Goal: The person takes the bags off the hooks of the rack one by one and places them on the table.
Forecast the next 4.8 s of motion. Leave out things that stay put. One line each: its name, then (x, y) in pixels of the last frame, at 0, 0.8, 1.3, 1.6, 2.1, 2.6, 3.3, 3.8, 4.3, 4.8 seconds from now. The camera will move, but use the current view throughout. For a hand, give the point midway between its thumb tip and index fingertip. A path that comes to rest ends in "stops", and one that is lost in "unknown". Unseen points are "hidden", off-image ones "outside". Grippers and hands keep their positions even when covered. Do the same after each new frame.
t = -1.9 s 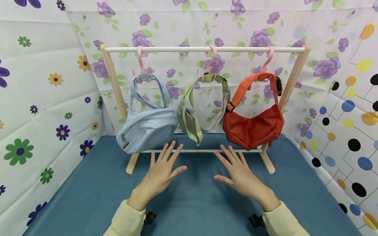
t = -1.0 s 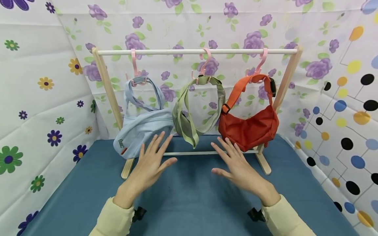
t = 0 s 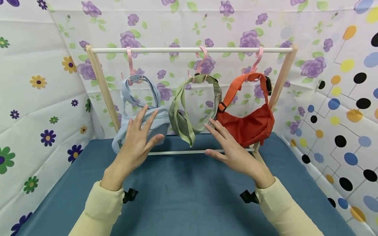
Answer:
light blue bag: (142, 127) (142, 127) (142, 127) (142, 127) (142, 127) (142, 127) (142, 127) (143, 129) (150, 129) (149, 126)
pink plastic hook: (131, 64) (131, 64) (131, 64) (131, 64) (131, 64) (131, 64) (132, 62) (136, 62) (144, 64) (144, 64)
left hand: (159, 123) (150, 108) (143, 94) (141, 88) (138, 66) (137, 52) (136, 54) (142, 55) (148, 55) (148, 55)
right hand: (203, 138) (195, 128) (186, 121) (181, 115) (172, 107) (167, 97) (161, 89) (155, 88) (154, 82) (153, 81)

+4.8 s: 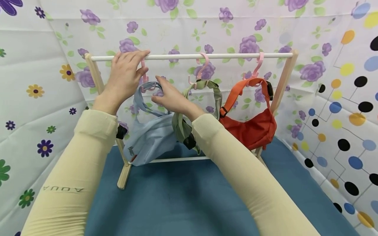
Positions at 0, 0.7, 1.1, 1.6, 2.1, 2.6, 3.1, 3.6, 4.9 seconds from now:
light blue bag: (151, 135) (148, 138) (150, 138) (153, 136) (154, 134) (151, 134) (151, 138) (156, 139) (159, 147)
right hand: (153, 87) (155, 91) (156, 89) (156, 85) (153, 79) (146, 75) (147, 82) (152, 85) (155, 92)

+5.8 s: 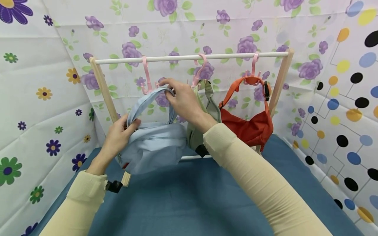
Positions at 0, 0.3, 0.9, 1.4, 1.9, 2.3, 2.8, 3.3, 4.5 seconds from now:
light blue bag: (154, 142) (152, 145) (146, 150) (145, 151) (149, 154) (152, 157) (144, 163) (140, 171) (132, 196)
left hand: (138, 122) (135, 120) (128, 118) (125, 117) (130, 123) (133, 133) (125, 128) (126, 134) (119, 162)
right hand: (161, 89) (162, 89) (158, 104) (160, 125) (162, 127) (162, 127) (160, 135) (156, 140) (149, 167)

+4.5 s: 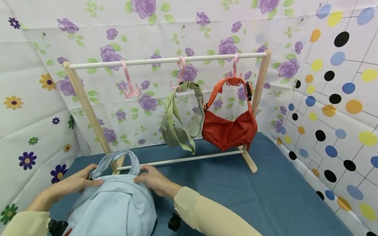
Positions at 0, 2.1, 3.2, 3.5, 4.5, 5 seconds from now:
light blue bag: (115, 205) (94, 219) (77, 233) stops
right hand: (134, 173) (122, 198) (134, 165) (145, 151) (191, 126) (200, 118)

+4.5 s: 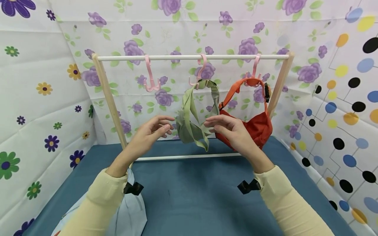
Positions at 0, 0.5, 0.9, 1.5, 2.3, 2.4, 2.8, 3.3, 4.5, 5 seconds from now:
left hand: (170, 123) (180, 114) (183, 111) (182, 100) (187, 92) (188, 91) (190, 89) (194, 90) (190, 85) (198, 78)
right hand: (208, 124) (217, 116) (221, 112) (223, 100) (213, 74) (210, 72) (201, 67) (195, 65) stops

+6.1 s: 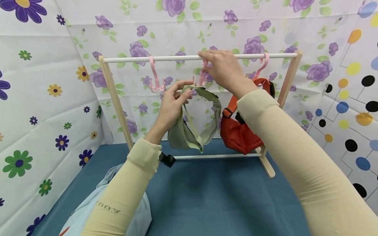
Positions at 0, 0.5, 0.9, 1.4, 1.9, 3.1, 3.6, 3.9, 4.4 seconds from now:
green bag: (191, 128) (185, 134) (182, 137) (181, 140) (181, 143) (198, 148) stops
left hand: (190, 87) (183, 91) (179, 95) (175, 98) (173, 100) (165, 114) (168, 127) (169, 134) (169, 133)
right hand: (198, 63) (199, 63) (200, 67) (208, 81) (210, 109) (209, 116) (213, 110) (218, 109) (222, 112)

